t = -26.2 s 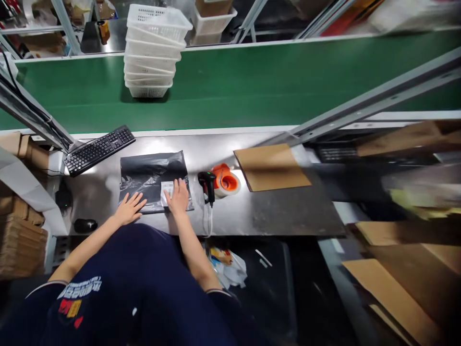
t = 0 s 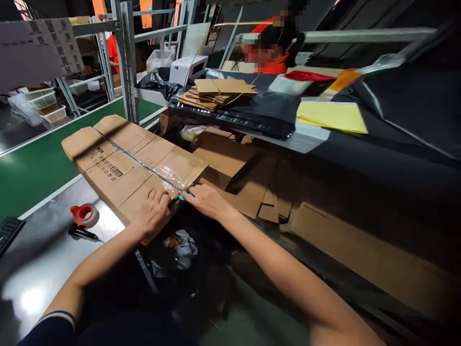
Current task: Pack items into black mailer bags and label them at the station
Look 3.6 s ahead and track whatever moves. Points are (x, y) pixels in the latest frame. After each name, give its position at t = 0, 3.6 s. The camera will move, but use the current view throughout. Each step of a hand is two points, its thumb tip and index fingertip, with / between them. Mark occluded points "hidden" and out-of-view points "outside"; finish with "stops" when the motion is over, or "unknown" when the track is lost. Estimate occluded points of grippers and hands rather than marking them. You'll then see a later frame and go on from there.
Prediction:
teal box cutter: (185, 196) (103, 128)
right hand: (190, 194)/(185, 194) (101, 127)/(106, 129)

